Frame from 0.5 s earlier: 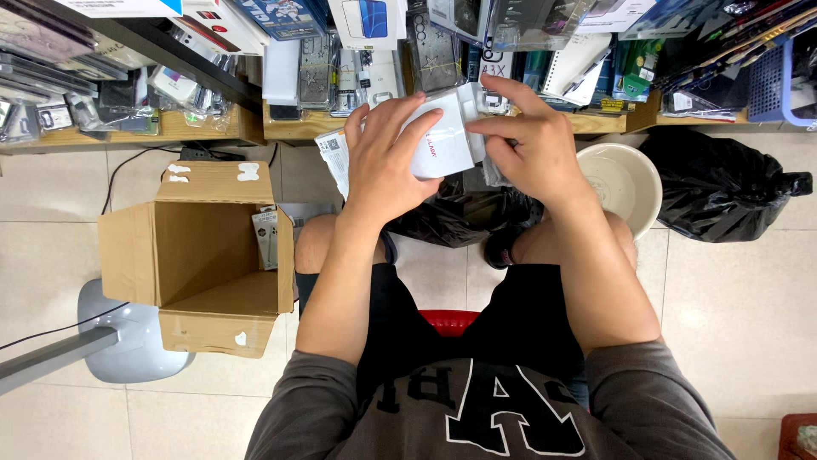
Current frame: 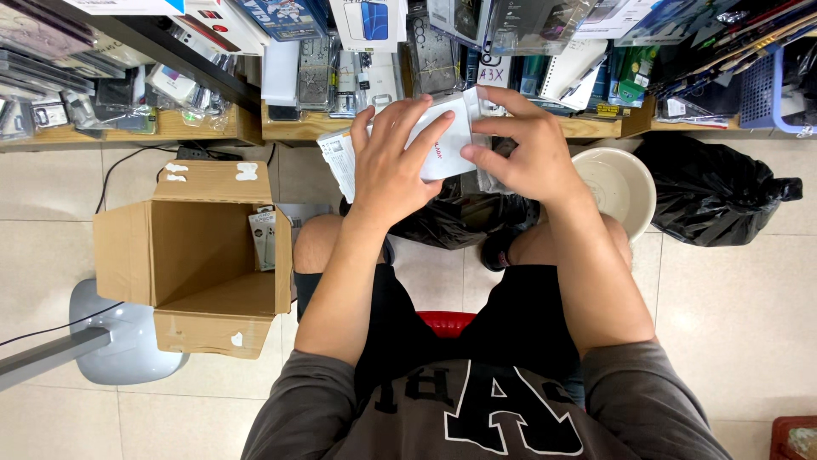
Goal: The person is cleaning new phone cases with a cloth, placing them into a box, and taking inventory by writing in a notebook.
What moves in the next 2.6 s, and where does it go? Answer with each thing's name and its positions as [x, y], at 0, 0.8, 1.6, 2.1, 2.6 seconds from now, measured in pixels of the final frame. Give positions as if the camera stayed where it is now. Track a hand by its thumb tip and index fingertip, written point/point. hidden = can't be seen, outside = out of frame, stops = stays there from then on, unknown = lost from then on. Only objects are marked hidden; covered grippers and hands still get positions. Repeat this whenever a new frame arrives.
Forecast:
white phone case package in clear plastic: [408, 144] [408, 144] [413, 188] [418, 209] [416, 218]
grey cleaning cloth: [492, 179] [492, 179] [500, 205] [503, 239] [490, 243]
left hand: [433, 170]/[448, 116] [431, 170]/[447, 115] [415, 230]/[438, 163] [410, 250]/[450, 179] [406, 252]/[449, 193]
right hand: [466, 148]/[471, 130] [479, 144]/[466, 135] [481, 172]/[483, 185] [477, 212]/[459, 215] [464, 224]/[474, 231]

